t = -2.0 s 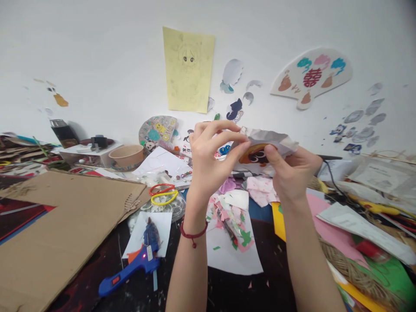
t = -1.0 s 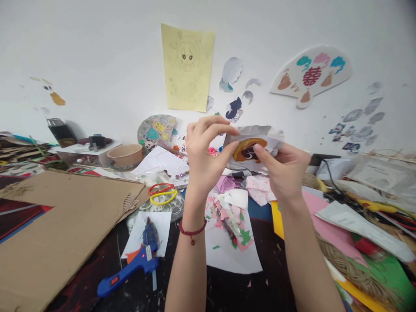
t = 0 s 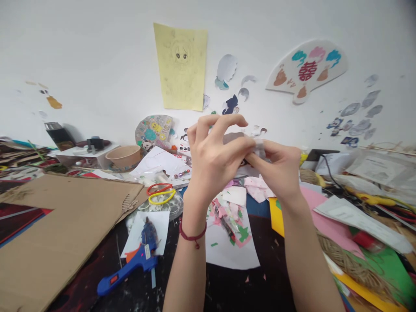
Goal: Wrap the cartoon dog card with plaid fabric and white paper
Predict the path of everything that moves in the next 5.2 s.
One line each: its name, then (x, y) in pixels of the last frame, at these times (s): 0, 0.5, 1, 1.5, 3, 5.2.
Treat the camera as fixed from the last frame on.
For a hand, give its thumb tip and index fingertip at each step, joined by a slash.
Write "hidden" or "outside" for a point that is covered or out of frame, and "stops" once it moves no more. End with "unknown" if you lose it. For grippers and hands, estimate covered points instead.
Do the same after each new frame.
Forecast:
cartoon dog card with plaid fabric backing: (252, 152) (258, 141) (256, 140) (251, 148) (258, 150) (250, 136)
left hand: (249, 142)/(255, 143) (247, 146)/(241, 151) (242, 144)/(238, 139) (248, 149)/(245, 151) (259, 160)/(257, 160) unknown
right hand: (245, 150)/(244, 153) (262, 137)/(264, 136) (254, 142)/(258, 147) (250, 147)/(262, 157) (255, 146)/(263, 155) (244, 150)/(245, 149)

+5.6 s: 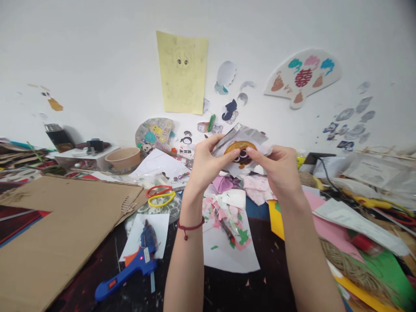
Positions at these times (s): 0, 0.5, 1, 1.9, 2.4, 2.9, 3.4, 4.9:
cartoon dog card with plaid fabric backing: (242, 151) (240, 155) (242, 162) (249, 183) (250, 188) (249, 189) (250, 189) (252, 184)
left hand: (245, 149)/(236, 144) (248, 146)/(238, 152) (247, 147)/(249, 139) (245, 143)/(240, 153) (254, 165)/(246, 168) (251, 161)/(243, 172) (253, 167)/(242, 173) (242, 160)/(242, 165)
right hand: (247, 151)/(248, 152) (246, 151)/(247, 147) (248, 153)/(250, 157) (250, 171)/(253, 175) (247, 179)/(250, 183) (247, 180)/(250, 184) (246, 180)/(249, 185) (250, 173)/(251, 176)

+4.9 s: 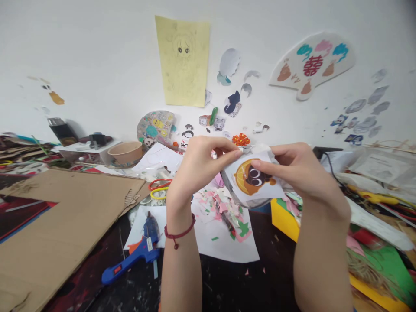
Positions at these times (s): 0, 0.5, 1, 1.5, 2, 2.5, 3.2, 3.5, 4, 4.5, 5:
cartoon dog card with plaid fabric backing: (253, 177) (254, 177) (252, 185) (251, 186) (250, 185) (243, 168) (242, 145) (237, 148) (251, 141) (250, 143) (239, 148)
left hand: (244, 152)/(244, 157) (244, 145)/(241, 157) (256, 158)/(244, 168) (256, 163)/(246, 168) (256, 163)/(245, 170) (235, 137)/(234, 151) (234, 140)/(229, 144) (221, 138)/(220, 126) unknown
right hand: (252, 165)/(252, 168) (252, 166)/(255, 170) (246, 178)/(252, 182) (245, 180)/(252, 183) (243, 176)/(252, 182) unknown

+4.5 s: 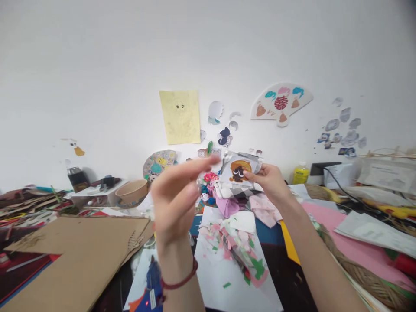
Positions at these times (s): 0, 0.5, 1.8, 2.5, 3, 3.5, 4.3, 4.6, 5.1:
cartoon dog card with plaid fabric backing: (240, 171) (231, 177) (229, 164) (238, 170) (239, 169) (238, 168) (237, 170) (234, 175) (233, 176)
left hand: (222, 186)/(228, 165) (228, 172)/(226, 174) (221, 170)/(223, 168) (231, 167)/(228, 162) (224, 165)/(224, 164) (229, 169)/(223, 160) (227, 166)/(223, 167) (229, 167)/(223, 172) (226, 167)/(220, 174)
right hand: (243, 172)/(243, 166) (233, 175)/(233, 172) (240, 166)/(237, 174) (242, 165)/(238, 160) (241, 166)/(240, 160) (240, 166)/(241, 160) (241, 166)/(239, 163) (238, 169)/(235, 170) (237, 170)/(235, 172)

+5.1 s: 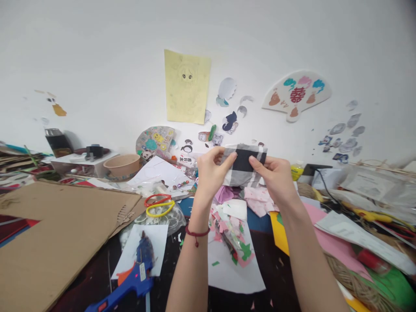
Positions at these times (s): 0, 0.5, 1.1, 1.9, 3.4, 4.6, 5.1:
cartoon dog card with plaid fabric backing: (244, 165) (243, 165) (242, 167) (244, 165) (234, 158) (254, 155) (242, 167)
left hand: (238, 154)/(229, 160) (213, 143)/(220, 163) (219, 139)/(216, 167) (243, 152)/(230, 166) (229, 155)/(226, 153) (235, 163)/(254, 160) (235, 157)/(232, 158)
right hand: (250, 158)/(245, 160) (250, 159)/(246, 163) (249, 160)/(248, 169) (250, 160)/(246, 164) (248, 164)/(252, 168) (254, 153)/(251, 149) (243, 167)/(243, 162)

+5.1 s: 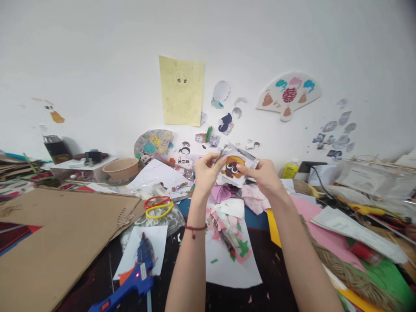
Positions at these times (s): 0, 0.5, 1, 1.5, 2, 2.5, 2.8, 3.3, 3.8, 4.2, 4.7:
cartoon dog card with plaid fabric backing: (235, 166) (235, 158) (245, 160) (243, 166) (237, 154) (238, 161) (238, 162) (238, 162) (239, 161) (242, 163) (243, 154)
left hand: (229, 157)/(226, 158) (223, 159)/(223, 161) (223, 167)/(240, 162) (239, 161)/(235, 159) (228, 155)/(224, 156) (248, 176)/(242, 147) (247, 174)/(241, 146) (244, 170)/(243, 146) (249, 172)/(244, 144) (237, 164)/(216, 139) (253, 170)/(251, 149)
right hand: (236, 167)/(237, 162) (251, 155)/(248, 165) (251, 154)/(245, 156) (247, 159)/(245, 162) (243, 157)/(243, 160) (240, 159)/(243, 146) (243, 158)/(240, 145) (246, 158)/(241, 145) (250, 159)/(245, 144) (254, 156)/(257, 139) (248, 152)/(243, 146)

